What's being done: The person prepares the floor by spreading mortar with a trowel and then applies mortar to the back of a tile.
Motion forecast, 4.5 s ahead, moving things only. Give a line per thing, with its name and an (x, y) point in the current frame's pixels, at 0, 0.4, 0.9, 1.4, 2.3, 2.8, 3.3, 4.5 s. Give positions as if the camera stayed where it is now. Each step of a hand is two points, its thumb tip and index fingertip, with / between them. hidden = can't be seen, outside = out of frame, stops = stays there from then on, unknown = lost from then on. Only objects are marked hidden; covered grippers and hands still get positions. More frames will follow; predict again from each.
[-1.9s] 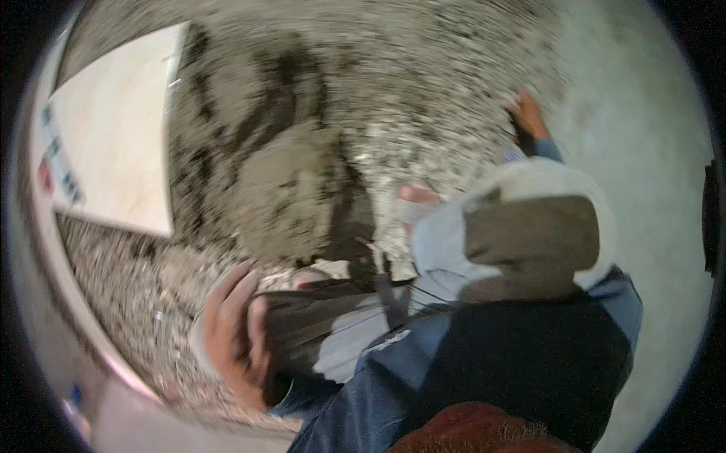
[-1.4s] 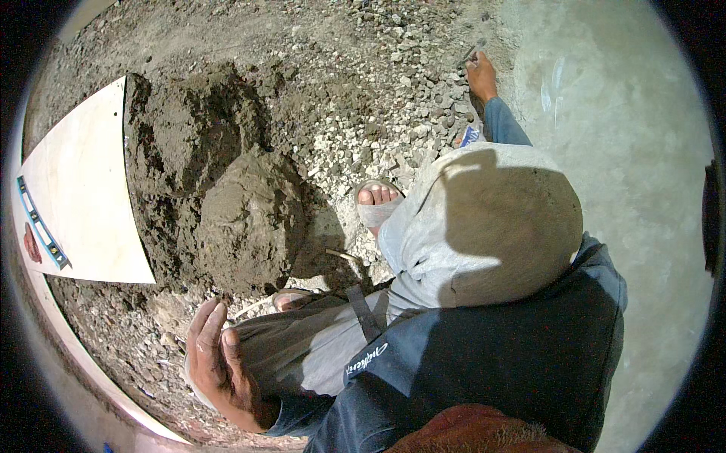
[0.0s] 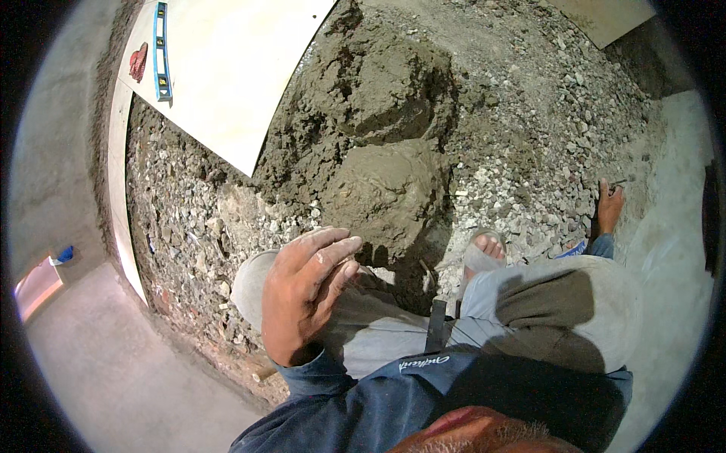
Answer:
steel trowel with wooden handle: hidden hidden hidden hidden (489, 363) (352, 398) (225, 393) (295, 383)
left hand: (354, 268)/(355, 244) (354, 271)/(355, 246) (312, 291)/(302, 271) (285, 277)/(297, 247) (130, 410)/(124, 374) (82, 285)/(94, 277) (85, 279)/(98, 270) (126, 300)/(139, 286)
right hand: (604, 183)/(613, 187) (609, 195)/(614, 191) (550, 227)/(561, 211) (522, 251)/(538, 231) (482, 381)/(485, 378) (271, 435)/(271, 433) (224, 392)/(230, 389) (257, 393)/(275, 393)

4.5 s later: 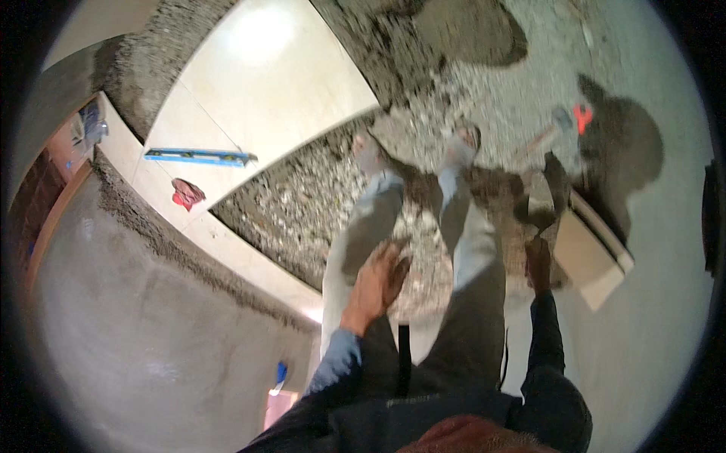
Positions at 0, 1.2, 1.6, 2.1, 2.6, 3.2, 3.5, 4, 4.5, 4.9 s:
steel trowel with wooden handle: (540, 213) (537, 24) (496, 55) (484, 48) (476, 33) (498, 33) (457, 67) (459, 10) outside outside
left hand: (410, 263)/(406, 242) (347, 163)/(336, 136) (362, 176)/(355, 148) outside outside (151, 49)/(150, 34) outside (140, 70)/(134, 56) (175, 13)/outside (181, 24)/(176, 6)
right hand: (527, 251)/(535, 238) (536, 53)/(547, 34) (502, 73)/(506, 48) (472, 87)/(483, 78) (488, 57)/(499, 56) (493, 66)/(507, 64) (472, 95)/(486, 85) (467, 41)/(472, 28) outside outside

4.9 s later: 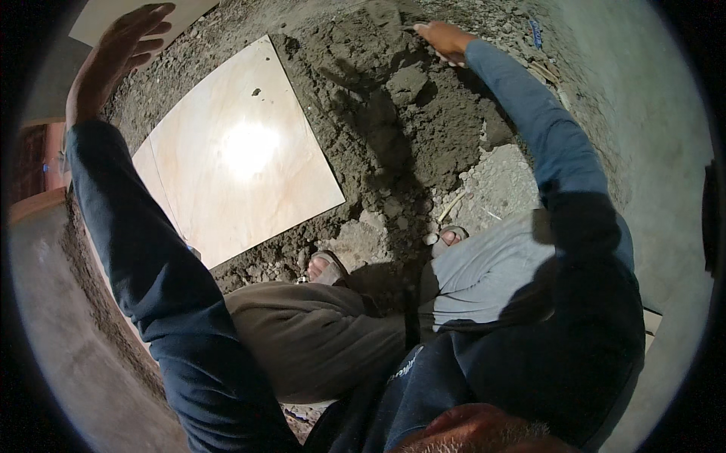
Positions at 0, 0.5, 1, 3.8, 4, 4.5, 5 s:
steel trowel with wooden handle: (395, 23) (414, 54) (398, 59) (407, 165) (366, 176) (478, 113) (407, 58)
left hand: (155, 13)/(165, 7) (130, 37)/(143, 30) (137, 26)/(149, 14) unknown
right hand: (417, 27)/(430, 47) (446, 75)/(450, 49) (421, 61)/(433, 53) (436, 194)/(440, 177) (408, 192)/(422, 189) (487, 137)/(487, 144) (407, 80)/(410, 89)

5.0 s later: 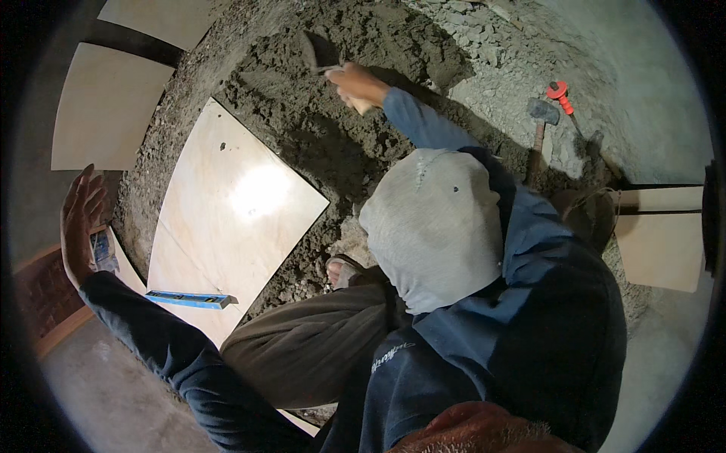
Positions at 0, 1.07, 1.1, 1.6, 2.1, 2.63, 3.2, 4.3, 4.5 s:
steel trowel with wooden handle: (321, 57) (436, 14) (433, 5) (432, 46) (483, 52) (385, 126) (360, 49) (420, 13) (393, 8)
left hand: (82, 179)/(91, 167) (84, 230)/(87, 216) (83, 231)/(86, 216) (86, 222)/(90, 210) (87, 229)/(88, 216) (87, 189)/(90, 178) (81, 213)/(86, 201) (333, 278)/(327, 262) (376, 287)/(369, 268)
right hand: (330, 75)/(341, 80) (464, 34)/(470, 10) (461, 31)/(464, 6) (475, 51)/(469, 44) (504, 71)/(504, 75) (415, 137)/(421, 154) (403, 53)/(406, 47) (425, 14)/(433, 23) (406, 11)/(409, 23)

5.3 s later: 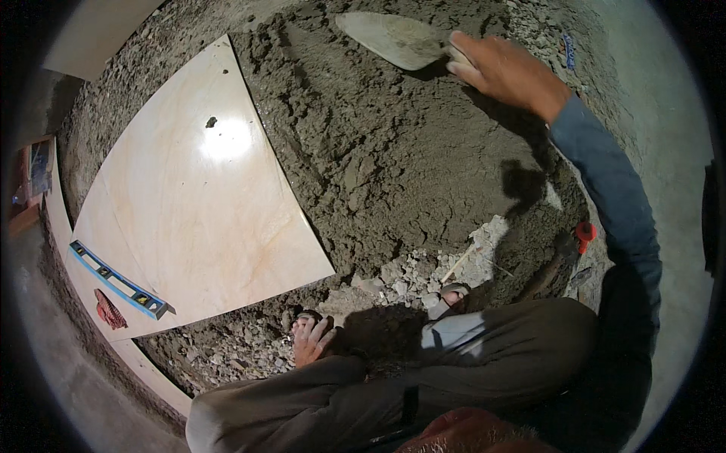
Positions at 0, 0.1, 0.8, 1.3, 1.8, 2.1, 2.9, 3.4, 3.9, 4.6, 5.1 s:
steel trowel with wooden handle: (406, 43) (411, 54) (500, 24) (307, 76) (329, 43) (300, 42) (362, 75) (309, 132) (455, 21) (505, 22) (480, 8)
left hand: (337, 352)/(332, 332) (339, 352)/(334, 331) (339, 351)/(337, 331) (333, 346)/(336, 330) (338, 347)/(337, 329) (331, 347)/(334, 331) (327, 344)/(332, 327) stops
right hand: (461, 67)/(457, 51) (474, 75)/(468, 58) (504, 26)/(500, 36) (362, 85)/(363, 73) (403, 34)/(378, 19) (352, 31)/(360, 15) (430, 84)/(416, 71) (368, 131)/(374, 111) (481, 60)/(490, 60) (509, 39)/(510, 24) (507, 30)/(510, 33)

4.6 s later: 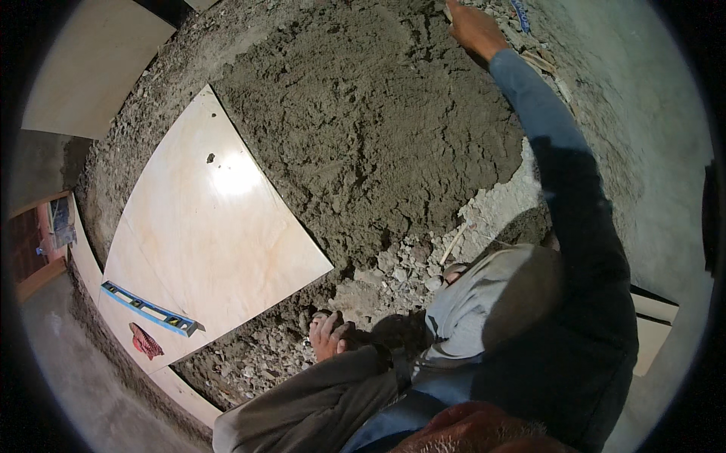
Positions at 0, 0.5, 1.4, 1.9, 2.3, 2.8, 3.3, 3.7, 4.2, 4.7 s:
steel trowel with wooden handle: (442, 7) (412, 2) (392, 28) (332, 33) (453, 92) (511, 149) (520, 109) (525, 109) (437, 165) (391, 180)
right hand: (451, 22)/(449, 7) (441, 13)/(446, 15) (455, 56)/(446, 35) (326, 55)/(327, 67) (444, 115)/(438, 126) (513, 172)/(505, 178) (532, 136)/(530, 113) (525, 147)/(529, 124) (453, 228)/(455, 204) (442, 147)/(435, 138)

